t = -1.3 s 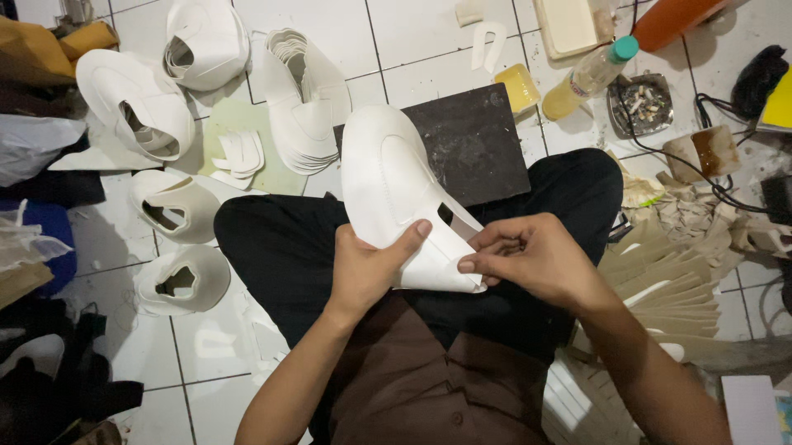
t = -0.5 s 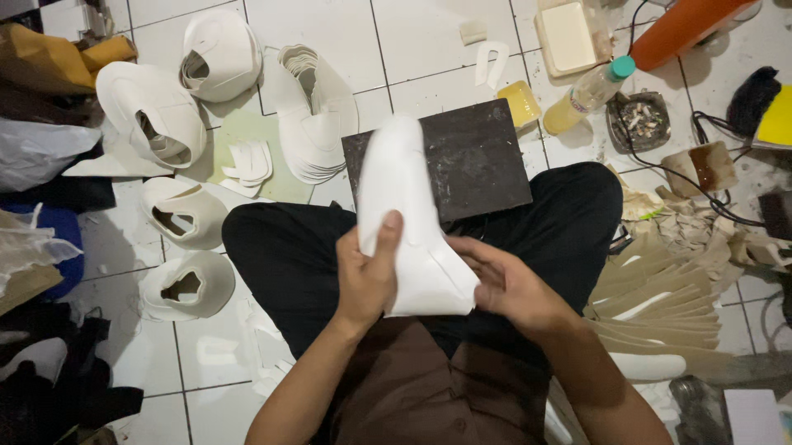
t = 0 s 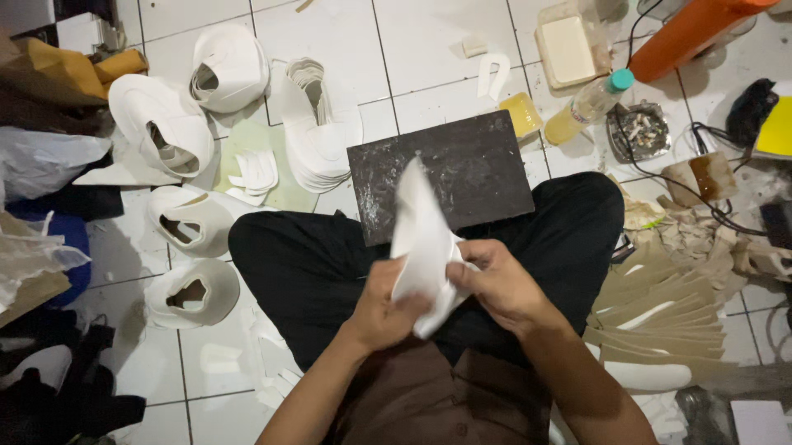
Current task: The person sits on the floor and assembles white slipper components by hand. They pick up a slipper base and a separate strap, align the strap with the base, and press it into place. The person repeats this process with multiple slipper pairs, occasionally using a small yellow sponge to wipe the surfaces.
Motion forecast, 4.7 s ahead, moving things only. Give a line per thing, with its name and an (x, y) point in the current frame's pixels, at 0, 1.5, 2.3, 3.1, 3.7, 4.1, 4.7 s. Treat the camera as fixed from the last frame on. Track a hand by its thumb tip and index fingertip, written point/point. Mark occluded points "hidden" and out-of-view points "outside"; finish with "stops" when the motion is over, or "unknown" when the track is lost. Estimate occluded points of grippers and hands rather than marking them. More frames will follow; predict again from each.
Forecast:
white shoe upper: (424, 247) (473, 269) (448, 251) (447, 276) (282, 146) (219, 61) (225, 65)
left hand: (438, 297)/(415, 312) (435, 263)/(434, 273) (417, 256)/(417, 245) (401, 297)/(413, 275) (223, 100)/(226, 98) (212, 96)/(206, 81) outside
right hand: (438, 275)/(443, 279) (455, 303)/(466, 281) (478, 259)/(479, 243) (539, 257)/(509, 288) (423, 275)/(409, 250) (479, 252)/(471, 245) (543, 169)/(544, 162)

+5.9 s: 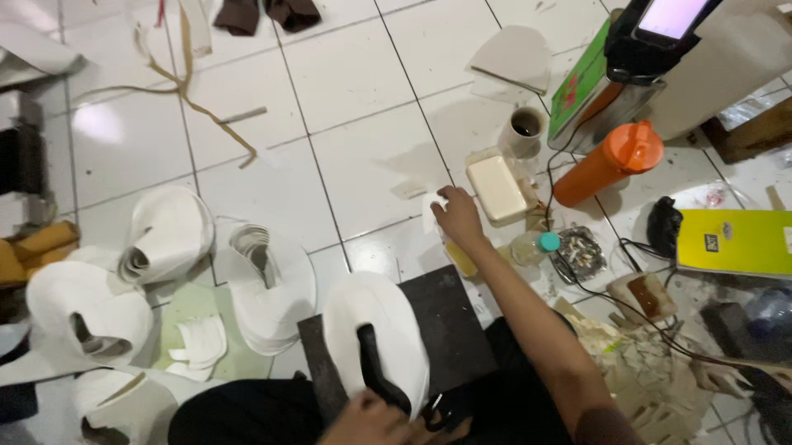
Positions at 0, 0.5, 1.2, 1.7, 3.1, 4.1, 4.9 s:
white shoe upper: (375, 340) (377, 355) (377, 355) (376, 348) outside outside outside
white U-shaped strap: (433, 211) (430, 205) outside outside outside outside outside
left hand: (408, 438)/(426, 422) (326, 432)/(337, 420) outside (369, 303)/(318, 291) outside outside outside
right hand: (432, 207)/(437, 197) (425, 221)/(439, 187) outside outside outside outside outside

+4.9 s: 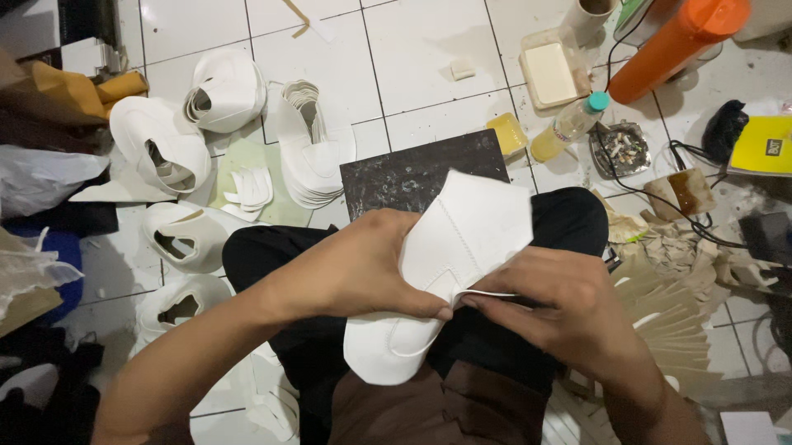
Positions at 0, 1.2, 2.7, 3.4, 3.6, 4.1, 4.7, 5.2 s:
white shoe upper: (445, 266) (436, 255) (442, 275) (440, 286) (449, 274) (457, 257) (421, 257) (417, 230)
white U-shaped strap: (485, 294) (488, 285) (466, 305) (478, 291) (485, 279) (494, 257) (474, 261) (461, 248)
left hand: (445, 321)/(446, 277) (444, 297)/(406, 293) (436, 327)/(437, 314) (455, 315)/(435, 282) (453, 313)/(433, 296) (465, 295)/(447, 290) (399, 309)/(417, 253) (441, 285)/(445, 255)
right hand: (476, 310)/(472, 300) (483, 299)/(489, 286) (484, 314)/(518, 297) (465, 321)/(472, 259) (463, 291)/(480, 248) (456, 265)/(488, 238) (466, 294)/(467, 256) (457, 282)/(460, 253)

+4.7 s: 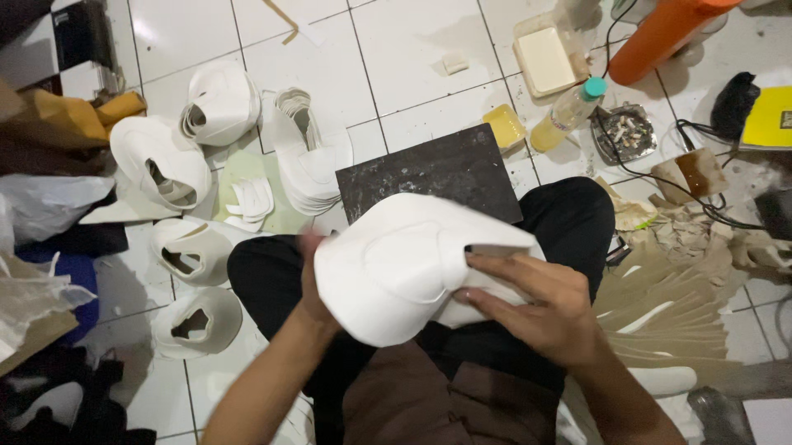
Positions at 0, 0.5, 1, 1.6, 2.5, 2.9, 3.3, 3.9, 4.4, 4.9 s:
white shoe upper: (415, 266) (407, 240) (425, 239) (433, 257) (428, 242) (426, 244) (422, 251) (430, 253) (430, 257) (419, 241)
white U-shaped strap: (470, 266) (453, 255) (467, 249) (455, 264) (455, 257) (465, 285) (456, 287) (450, 286) (473, 298) (471, 295)
left hand: (398, 317)/(415, 258) (437, 292)/(439, 261) (449, 290)/(439, 266) (435, 294)/(423, 288) (404, 252)/(426, 244) (425, 297)/(441, 299) (417, 299)/(436, 282) (427, 289)/(425, 311) (415, 261)/(415, 303) (432, 272)/(418, 283)
right hand: (461, 302)/(459, 264) (451, 290)/(452, 261) (481, 259)/(474, 255) (468, 280)/(455, 263) (471, 279)/(456, 250) (482, 308)/(470, 283) (454, 330)/(458, 294) (466, 308)/(461, 272) (466, 280)/(461, 253) (465, 290)/(465, 278)

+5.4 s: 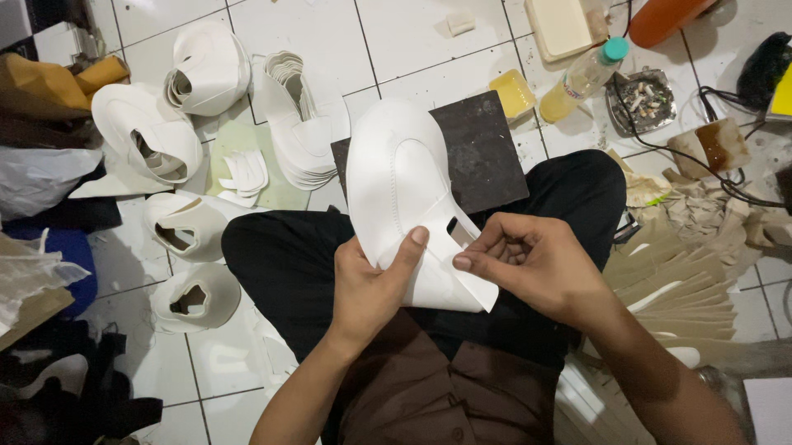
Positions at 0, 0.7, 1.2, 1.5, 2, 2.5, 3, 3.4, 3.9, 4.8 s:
white shoe upper: (408, 208) (395, 199) (416, 220) (404, 226) (441, 279) (424, 218) (446, 238) (460, 254) (445, 272) (448, 261)
white U-shaped strap: (459, 261) (440, 249) (441, 250) (448, 245) (450, 250) (433, 239) (430, 271) (428, 275) (417, 266) (410, 265)
left hand: (423, 232)/(417, 251) (404, 219)/(402, 244) (410, 242)/(410, 292) (403, 267)/(390, 285) (397, 260)/(427, 247) (413, 277)/(412, 228) (393, 267)/(347, 232) (417, 258)/(422, 266) (413, 241)/(408, 259) (402, 234)/(406, 258)
right hand: (468, 267)/(471, 262) (468, 293)/(465, 266) (443, 259)/(443, 265) (438, 265)/(453, 260) (467, 315)/(469, 275) (452, 257)/(465, 215) (451, 293)/(472, 244) (446, 310)/(462, 258) (433, 290)/(459, 293) (443, 305)/(458, 293)

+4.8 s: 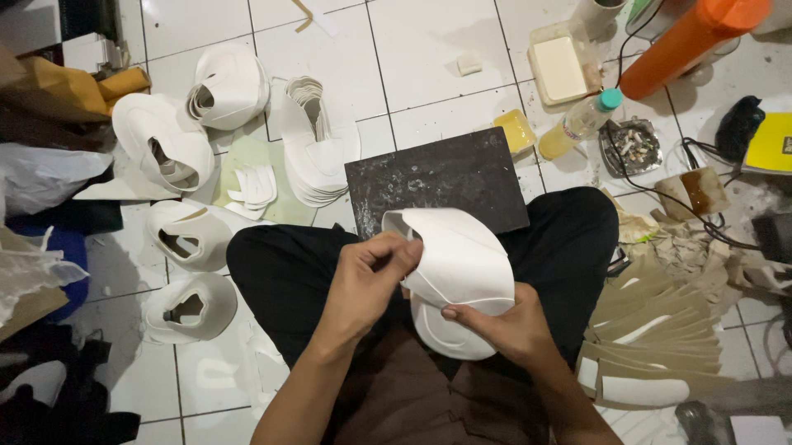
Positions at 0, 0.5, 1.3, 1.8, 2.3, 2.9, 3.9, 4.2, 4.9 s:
white shoe upper: (458, 278) (458, 274) (485, 315) (452, 278) (444, 272) (440, 243) (451, 242) (447, 237) (186, 62)
white U-shaped strap: (421, 279) (425, 286) (433, 352) (456, 311) (445, 302) (439, 276) (445, 244) (439, 192) hidden
left hand: (419, 248)/(420, 272) (431, 271)/(422, 287) (407, 268)/(421, 256) (425, 303)/(422, 263) (438, 288)/(434, 271) (423, 255)/(422, 242) (390, 222)/(389, 210) (432, 306)/(405, 243) (166, 46)/(152, 49)
right hand: (449, 321)/(464, 311) (469, 329)/(458, 294) (540, 327)/(522, 284) (502, 236)/(500, 225) (465, 302)/(466, 265) (468, 261)/(468, 244) (480, 212)/(476, 212) (483, 196)/(467, 194) (493, 233)/(475, 231)

